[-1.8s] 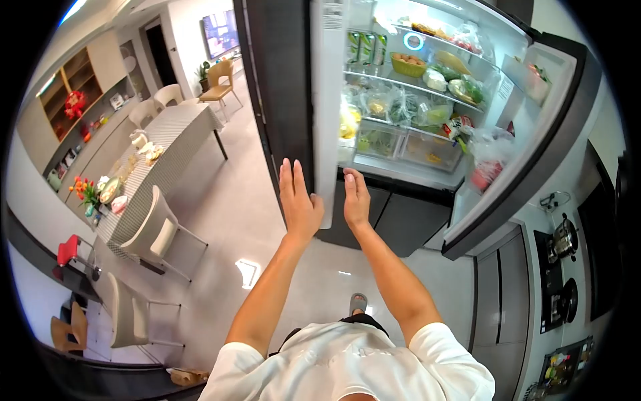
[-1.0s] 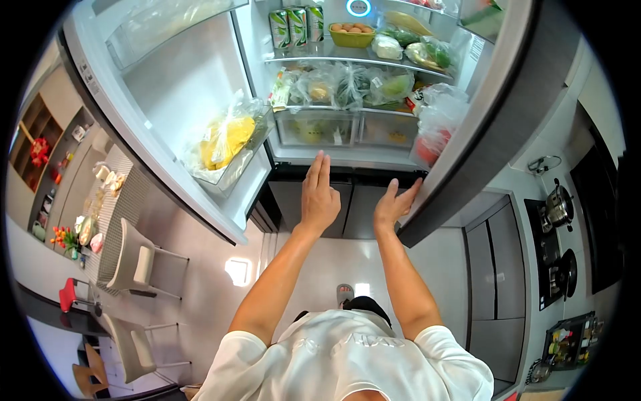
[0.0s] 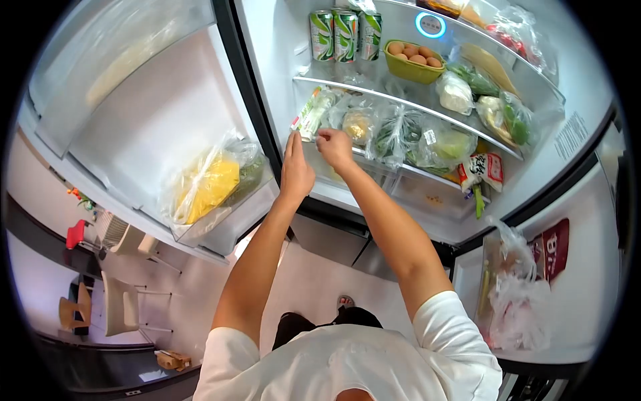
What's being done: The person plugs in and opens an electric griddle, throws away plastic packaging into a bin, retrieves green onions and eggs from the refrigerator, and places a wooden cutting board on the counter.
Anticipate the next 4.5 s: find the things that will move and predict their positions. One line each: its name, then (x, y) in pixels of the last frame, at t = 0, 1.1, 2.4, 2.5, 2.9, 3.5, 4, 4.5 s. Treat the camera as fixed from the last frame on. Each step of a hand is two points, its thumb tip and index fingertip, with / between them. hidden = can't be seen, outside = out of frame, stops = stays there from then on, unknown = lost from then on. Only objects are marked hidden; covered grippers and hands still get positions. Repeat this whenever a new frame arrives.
long white and green package: (312, 112) (315, 120) (389, 301) (400, 340) outside hidden hidden hidden
left hand: (300, 161)/(298, 132) (289, 149)/(287, 135) (387, 299)/(395, 290) (397, 338)/(405, 329) outside unknown
right hand: (318, 138)/(319, 133) (323, 133)/(324, 139) (405, 345)/(409, 335) (404, 381)/(409, 372) outside unknown

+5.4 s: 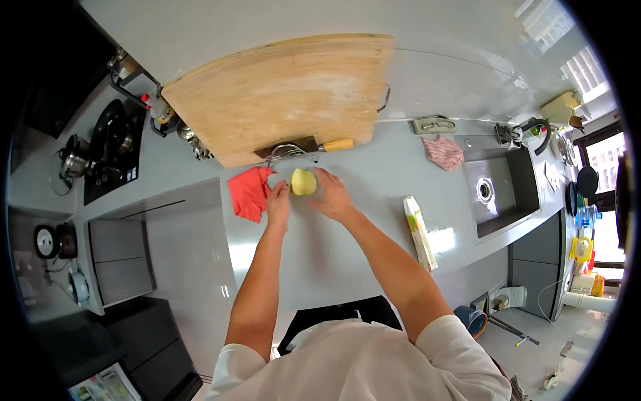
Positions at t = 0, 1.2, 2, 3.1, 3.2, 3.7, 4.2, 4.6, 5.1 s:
cut green apple: (303, 181) (404, 164) stops
cleaver with wooden handle: (298, 147) (298, 147) (322, 124) (430, 195) stops
wooden cutting board: (280, 97) (280, 97) (280, 97) (280, 97) (280, 97) (286, 102) (279, 89) (295, 198) (316, 263)
left hand: (285, 188)/(286, 181) (303, 179)/(303, 168) (330, 161)/(325, 147) (372, 187)/(371, 171) (338, 176)/(333, 159) (183, 123)/(177, 119) (123, 151)/(150, 123) (188, 265)/(182, 238) (256, 328)/(239, 307)
right hand: (311, 200)/(317, 169) (362, 162)/(356, 149) (366, 142)/(366, 127) (440, 208)/(446, 196) (420, 191)/(423, 177) (389, 58)/(392, 57) (450, 48)/(416, 45) (427, 243)/(430, 229) (404, 289)/(404, 259)

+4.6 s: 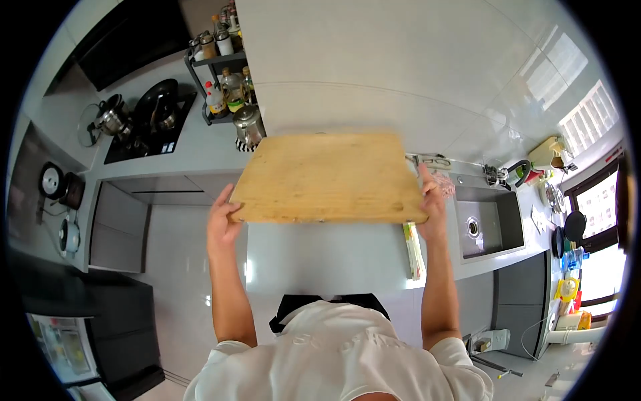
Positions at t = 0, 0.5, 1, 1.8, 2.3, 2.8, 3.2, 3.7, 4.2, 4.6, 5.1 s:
wooden cutting board: (329, 180) (327, 249) (323, 247) stops
left hand: (237, 203)/(234, 186) (268, 288)/(256, 266) (273, 280)/(260, 267) (244, 330)/(236, 318) (159, 378)/(151, 371) (119, 385)/(114, 382) (96, 382)/(92, 380) (80, 373)/(75, 371) (78, 374)/(74, 371) (69, 368)/(69, 365) (77, 361)/(75, 358)
right hand: (422, 206)/(424, 193) (400, 275)/(402, 248) (382, 279)/(390, 255) (310, 318)/(307, 306) (181, 356)/(175, 351) (121, 356)/(119, 354) (83, 362)/(82, 361) unknown

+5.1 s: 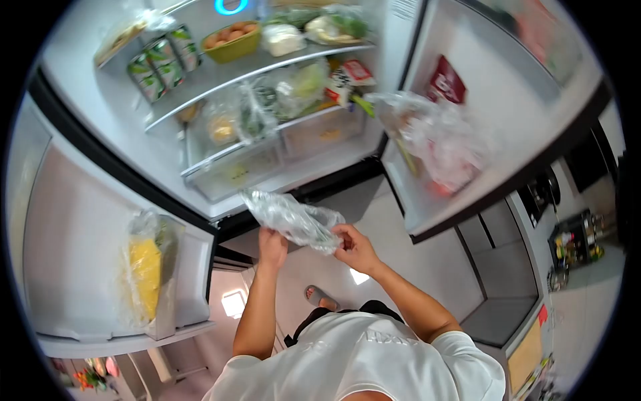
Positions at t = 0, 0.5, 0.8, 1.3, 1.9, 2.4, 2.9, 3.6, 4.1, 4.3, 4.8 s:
plastic bag of green onions: (295, 221) (452, 310) (496, 342) (530, 353) (545, 333) stops
left hand: (285, 224)/(278, 208) (454, 313)/(454, 298) (501, 338)/(502, 335) (536, 347)/(536, 346) (547, 330)/(546, 326) (529, 321)/(528, 315) (432, 338)/(428, 329) (286, 257)/(275, 245) (226, 115)/(223, 106) (215, 85)/(213, 78) (214, 58)/(212, 51)
right hand: (334, 250)/(332, 233) (463, 343)/(470, 327) (491, 367)/(495, 359) (527, 364)/(528, 362) (542, 347)/(543, 348) (538, 334)/(546, 326) (470, 338)/(474, 330) (352, 234)/(348, 225) (269, 115)/(267, 105) (252, 59)/(252, 50) (230, 35)/(234, 28)

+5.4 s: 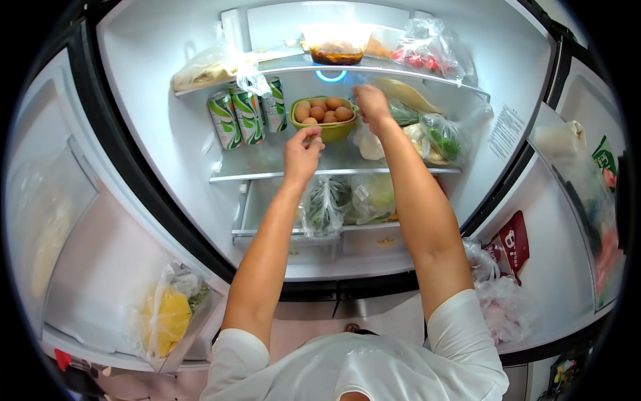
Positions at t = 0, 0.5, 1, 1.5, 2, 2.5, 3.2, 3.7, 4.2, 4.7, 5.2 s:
pair of brown eggs: (361, 106) (343, 112) (368, 220) (405, 380) outside hidden hidden hidden hidden hidden hidden
left hand: (319, 138)/(320, 130) (314, 143)/(316, 134) (338, 222)/(340, 208) (402, 387)/(412, 383) unknown
right hand: (353, 88)/(353, 93) (336, 115)/(354, 109) (384, 207)/(367, 222) (429, 392)/(413, 396) unknown

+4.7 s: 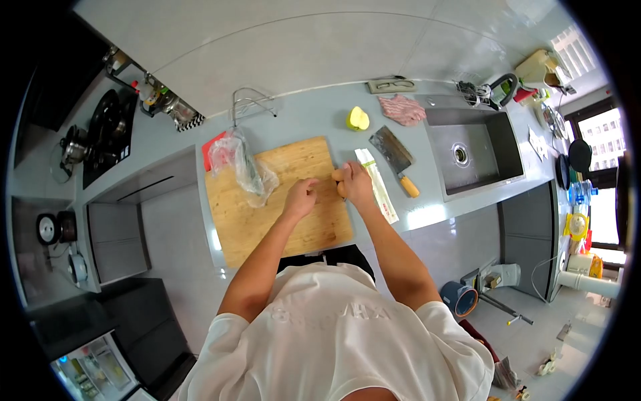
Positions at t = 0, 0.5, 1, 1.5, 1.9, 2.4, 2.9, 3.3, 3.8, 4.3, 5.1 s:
fridge door with red decoration: outside outside outside outside outside outside outside (101, 400) stops
fridge door with display panel: (70, 333) (70, 333) (70, 333) (70, 333) (70, 333) (70, 333) (70, 333) (70, 333) (70, 333) (61, 334) (72, 351)
left hand: (313, 192)/(317, 181) (223, 255)/(219, 245) (170, 369)/(165, 365) outside outside outside outside (109, 393)/(108, 395) (102, 388)/(102, 387) (98, 379)/(96, 375) (96, 382)/(94, 381)
right hand: (345, 167)/(347, 163) (247, 232)/(245, 225) (168, 346)/(165, 344) (148, 384)/(147, 384) outside outside (114, 398)/(108, 392) (102, 382)/(96, 376) (100, 380)/(94, 374) (74, 354)/(70, 341) (87, 364)/(81, 359)

